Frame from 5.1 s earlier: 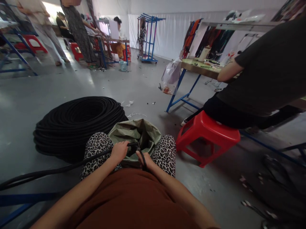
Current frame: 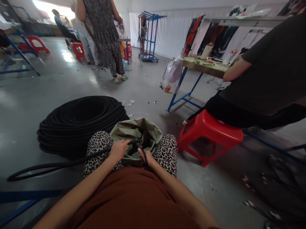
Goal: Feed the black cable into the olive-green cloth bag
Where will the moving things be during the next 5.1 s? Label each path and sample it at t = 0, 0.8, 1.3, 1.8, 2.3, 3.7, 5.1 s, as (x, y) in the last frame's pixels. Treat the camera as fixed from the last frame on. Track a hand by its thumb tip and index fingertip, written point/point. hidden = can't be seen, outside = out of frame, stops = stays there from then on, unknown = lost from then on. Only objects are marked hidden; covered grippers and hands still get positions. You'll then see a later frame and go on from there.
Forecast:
right hand: (138, 149)/(140, 156) (137, 154)/(139, 161) (135, 154)/(140, 161) (138, 148)/(139, 156) stops

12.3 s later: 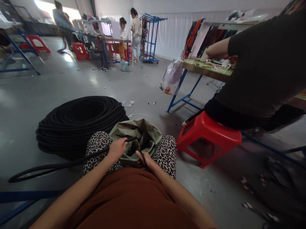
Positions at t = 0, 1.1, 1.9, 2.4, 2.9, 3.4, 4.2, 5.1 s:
left hand: (126, 142)/(127, 139) (128, 147)/(130, 144) (128, 146)/(131, 144) (127, 147)/(130, 145) (126, 145)/(129, 144) (127, 142)/(127, 139) (129, 146)/(131, 143) (129, 147)/(132, 144)

